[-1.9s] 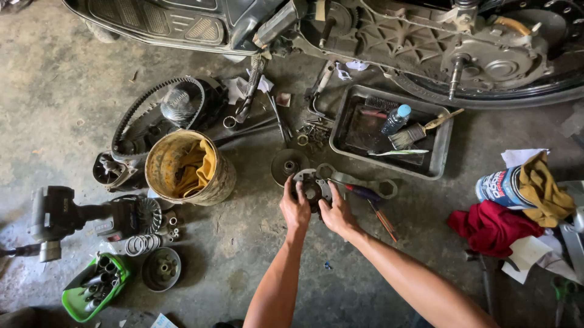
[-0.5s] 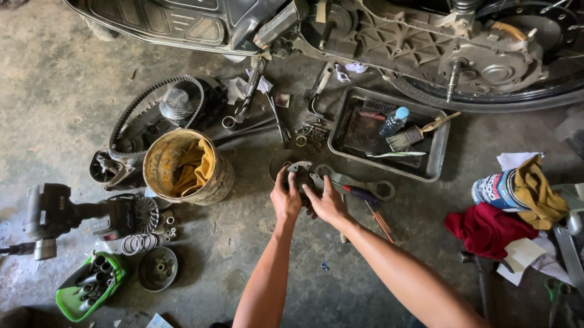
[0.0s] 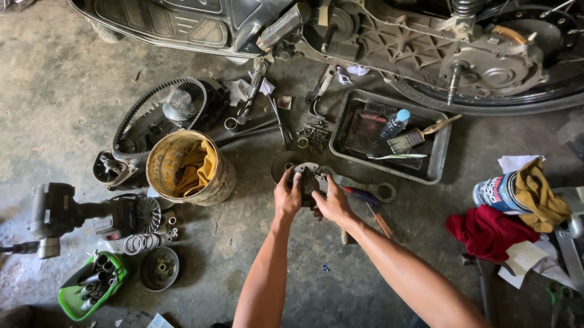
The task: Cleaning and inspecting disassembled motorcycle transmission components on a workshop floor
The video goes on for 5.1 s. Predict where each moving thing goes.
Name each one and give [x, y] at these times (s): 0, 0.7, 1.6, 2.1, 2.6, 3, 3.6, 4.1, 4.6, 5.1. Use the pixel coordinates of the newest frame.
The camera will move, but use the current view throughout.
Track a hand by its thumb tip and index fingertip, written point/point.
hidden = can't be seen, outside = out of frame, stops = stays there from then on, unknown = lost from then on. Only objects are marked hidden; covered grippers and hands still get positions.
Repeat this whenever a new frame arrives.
round metal clutch assembly: [308, 183] [303, 188] [310, 183] [308, 205] [307, 214] [303, 216] [301, 216] [302, 222] stops
left hand: [299, 172]/[296, 165] [286, 174]/[286, 173] [295, 177]/[293, 173] [304, 194]/[300, 184] [309, 188]/[305, 190] [293, 181]/[289, 185] [290, 185]/[284, 191] [281, 192]/[276, 198] [282, 201]/[273, 198] [287, 215]/[283, 214]
right hand: [313, 194]/[324, 178] [313, 201]/[315, 184] [317, 196]/[322, 174] [311, 191]/[316, 177] [312, 194]/[314, 190] [307, 204]/[309, 194] [318, 215]/[315, 200] [319, 216]/[323, 197] [324, 215]/[324, 202] [308, 211]/[311, 201]

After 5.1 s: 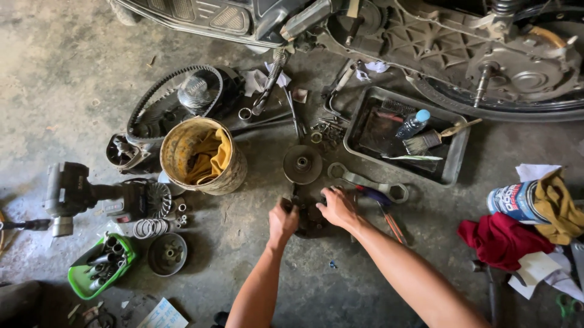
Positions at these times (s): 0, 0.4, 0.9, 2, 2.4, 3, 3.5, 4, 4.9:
small dark clutch spring: hidden hidden hidden hidden [320, 193] [321, 188] [322, 183] stops
left hand: [297, 207]/[292, 206] [310, 213]/[301, 214] [307, 211]/[299, 213] [312, 203]/[307, 199] [320, 197]/[313, 188] [319, 191]/[315, 184] [320, 186]/[317, 180] stops
right hand: [318, 204]/[321, 194] [320, 201]/[321, 199] [319, 200]/[319, 196] [329, 222]/[331, 218] [325, 198]/[323, 192] [326, 192]/[323, 186] [329, 186]/[325, 178] stops

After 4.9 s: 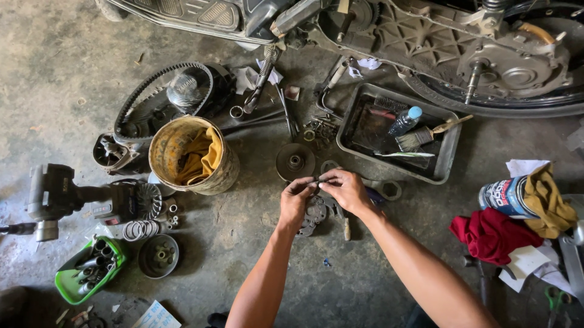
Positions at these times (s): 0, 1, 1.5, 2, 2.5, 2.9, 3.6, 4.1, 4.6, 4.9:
small dark clutch spring: [317, 181] [316, 186] [329, 172] [334, 150] hidden hidden hidden hidden hidden hidden
left hand: [316, 186]/[311, 179] [317, 190]/[314, 185] [310, 187]/[307, 184] [304, 189]/[303, 186] [293, 195]/[295, 191] [326, 220]/[306, 194] [325, 224]/[311, 199] stops
right hand: [322, 188]/[321, 179] [318, 190]/[316, 186] [328, 176]/[327, 171] [331, 152]/[329, 148] [329, 147]/[331, 142] [317, 185]/[317, 180] [326, 206]/[322, 199] [329, 202]/[322, 198] [331, 205]/[325, 204] [329, 202]/[326, 195]

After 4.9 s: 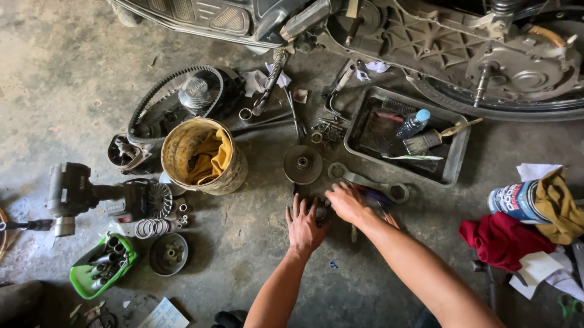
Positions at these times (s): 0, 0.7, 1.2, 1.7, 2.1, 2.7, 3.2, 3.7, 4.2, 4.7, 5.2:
left hand: [330, 225]/[316, 201] [328, 224]/[315, 200] [327, 225]/[314, 200] [327, 223]/[314, 200] [326, 224]/[314, 200] [325, 232]/[317, 221] [322, 229]/[316, 219] [319, 220]/[316, 220] [318, 216]/[312, 217] [323, 213]/[310, 214] [324, 217]/[321, 219]
right hand: [333, 204]/[330, 197] [331, 202]/[328, 196] [327, 205]/[328, 192] [327, 203]/[322, 202] [328, 202]/[325, 203] [327, 201]/[324, 202] [326, 203]/[323, 198] [327, 203]/[324, 196] [327, 201]/[324, 195] [326, 202]/[324, 197] [337, 219]/[329, 218]

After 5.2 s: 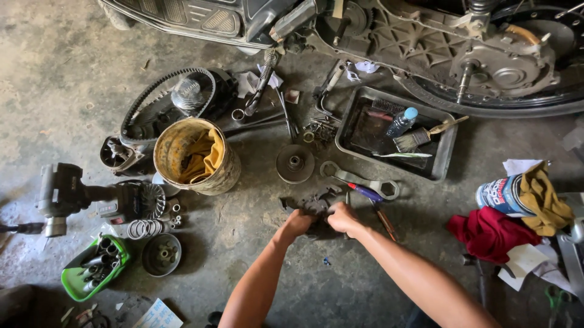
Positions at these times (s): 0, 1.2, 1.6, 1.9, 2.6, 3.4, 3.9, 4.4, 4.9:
round metal clutch assembly: [316, 210] [314, 207] [309, 203] [312, 201] [318, 199] [314, 199] stops
left hand: [319, 217]/[317, 219] [312, 221]/[310, 209] [315, 209]/[309, 211] [318, 207]/[311, 213] [314, 211]/[312, 209] stops
right hand: [333, 219]/[325, 218] [324, 209]/[322, 204] [319, 207]/[316, 203] [323, 210]/[319, 203] [326, 209]/[321, 202] [323, 204]/[321, 204] stops

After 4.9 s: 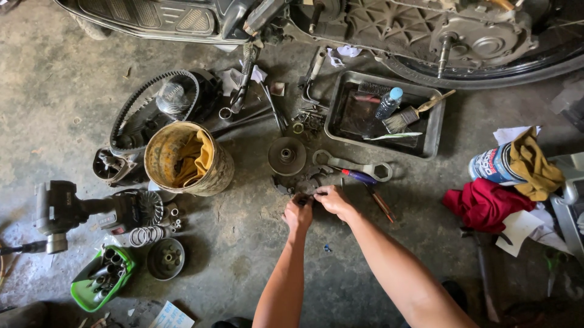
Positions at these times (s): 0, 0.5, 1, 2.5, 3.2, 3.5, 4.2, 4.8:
left hand: [311, 198]/[308, 197] [299, 195]/[291, 191] [298, 195]/[292, 185] [299, 183]/[291, 184] [318, 181]/[315, 184] [313, 181]/[312, 176] stops
right hand: [315, 194]/[316, 194] [307, 185]/[309, 182] [306, 187]/[306, 185] [314, 186]/[315, 187] [320, 184]/[316, 181] [321, 181]/[319, 180] [318, 179]/[317, 175] [318, 180]/[319, 174]

